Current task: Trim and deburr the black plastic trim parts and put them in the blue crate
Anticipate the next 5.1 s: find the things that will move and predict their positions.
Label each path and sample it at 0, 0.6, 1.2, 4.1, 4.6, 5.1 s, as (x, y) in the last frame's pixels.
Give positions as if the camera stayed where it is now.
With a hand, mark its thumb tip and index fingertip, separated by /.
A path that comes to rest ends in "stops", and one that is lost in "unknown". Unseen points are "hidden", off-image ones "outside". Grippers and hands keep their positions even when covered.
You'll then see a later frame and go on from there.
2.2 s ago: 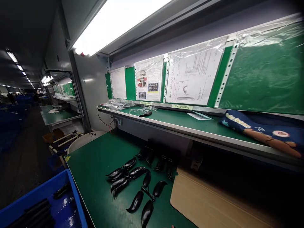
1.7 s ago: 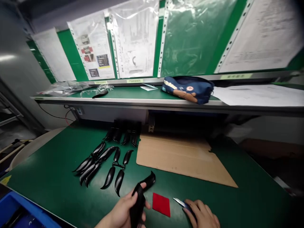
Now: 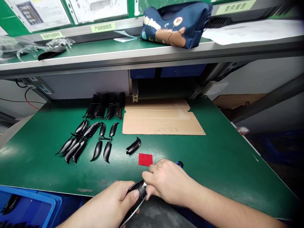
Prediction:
blue craft knife: (175, 166) (175, 173) (163, 171) hidden hidden (201, 202)
curved black plastic trim part: (134, 199) (136, 205) (124, 194) outside outside hidden
left hand: (140, 188)/(137, 205) (142, 195)/(138, 214) (126, 178)/(131, 179) unknown
right hand: (144, 195)/(153, 181) (147, 205)/(155, 193) (141, 196)/(138, 179) outside outside (190, 219)/(186, 187)

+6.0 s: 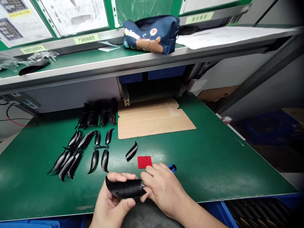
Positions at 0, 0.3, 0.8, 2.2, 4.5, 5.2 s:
blue craft knife: (168, 169) (155, 185) (173, 173) (179, 182) hidden hidden
curved black plastic trim part: (126, 188) (129, 185) hidden (134, 187) hidden hidden
curved black plastic trim part: (132, 151) (132, 151) (134, 149) (116, 196) hidden hidden
left hand: (134, 196)/(123, 180) (137, 194)/(123, 176) (138, 156)/(134, 147) (135, 198)/(130, 178) unknown
right hand: (138, 197)/(148, 186) (158, 191)/(157, 194) (153, 183)/(156, 181) (151, 201)/(156, 193) unknown

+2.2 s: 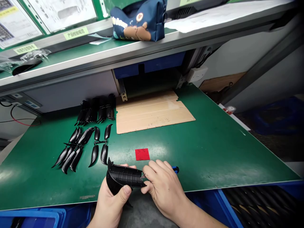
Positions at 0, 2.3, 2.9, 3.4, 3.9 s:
blue craft knife: (171, 170) hidden hidden (172, 149) (172, 149)
red square pad: (142, 154) (142, 154) (142, 154) (139, 152) (139, 160)
black sprue with four trim parts: (101, 142) (101, 142) (105, 143) (103, 160) (118, 177)

